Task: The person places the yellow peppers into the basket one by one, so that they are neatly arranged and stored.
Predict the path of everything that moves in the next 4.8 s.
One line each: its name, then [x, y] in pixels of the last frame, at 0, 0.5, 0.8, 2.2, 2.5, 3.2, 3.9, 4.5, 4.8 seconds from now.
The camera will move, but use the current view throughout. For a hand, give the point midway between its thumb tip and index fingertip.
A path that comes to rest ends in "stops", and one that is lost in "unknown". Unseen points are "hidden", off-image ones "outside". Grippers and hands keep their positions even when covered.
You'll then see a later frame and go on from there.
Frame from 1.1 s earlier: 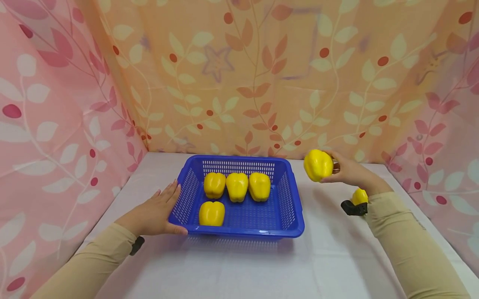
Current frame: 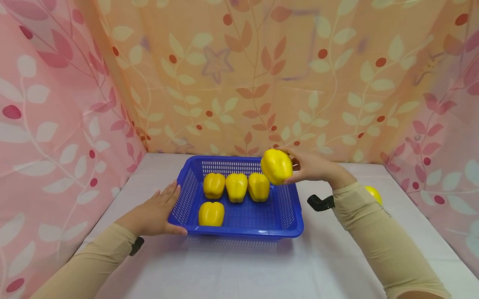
yellow bell pepper: [276, 167] [261, 177] [251, 184] [237, 208] [240, 212] stops
right hand: [278, 166] [262, 176] [252, 183] [237, 207] [238, 212] [242, 215] [241, 212] [243, 210] [245, 206]

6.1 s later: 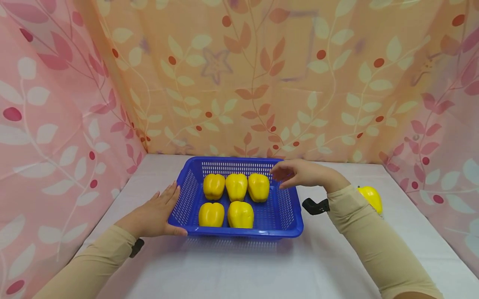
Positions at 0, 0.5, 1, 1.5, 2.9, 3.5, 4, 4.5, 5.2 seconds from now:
right hand: [274, 183] [298, 175] [325, 174] [347, 179] [371, 191] [367, 197] [366, 201] stops

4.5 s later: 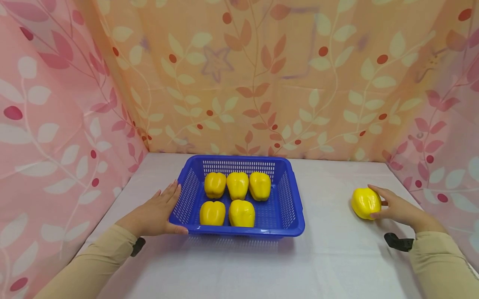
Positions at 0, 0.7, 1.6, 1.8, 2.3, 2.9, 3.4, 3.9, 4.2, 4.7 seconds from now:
yellow bell pepper: [366, 203] [365, 202] [358, 195] [355, 189] [344, 179] [319, 170] [299, 168] [278, 177] [269, 184] [263, 194]
right hand: [369, 202] [369, 202] [362, 194] [359, 188] [348, 177] [322, 167] [301, 166] [278, 175] [270, 182] [263, 192]

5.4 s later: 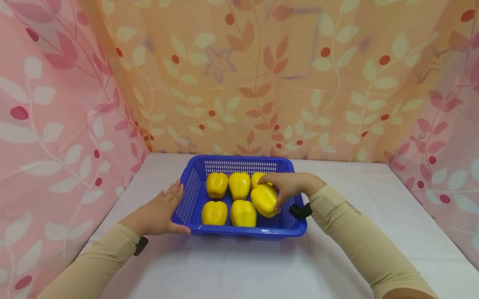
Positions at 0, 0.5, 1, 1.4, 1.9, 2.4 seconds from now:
yellow bell pepper: [266, 201] [263, 207] [264, 212] stops
right hand: [264, 198] [262, 205] [262, 210] [263, 210] [268, 211] unknown

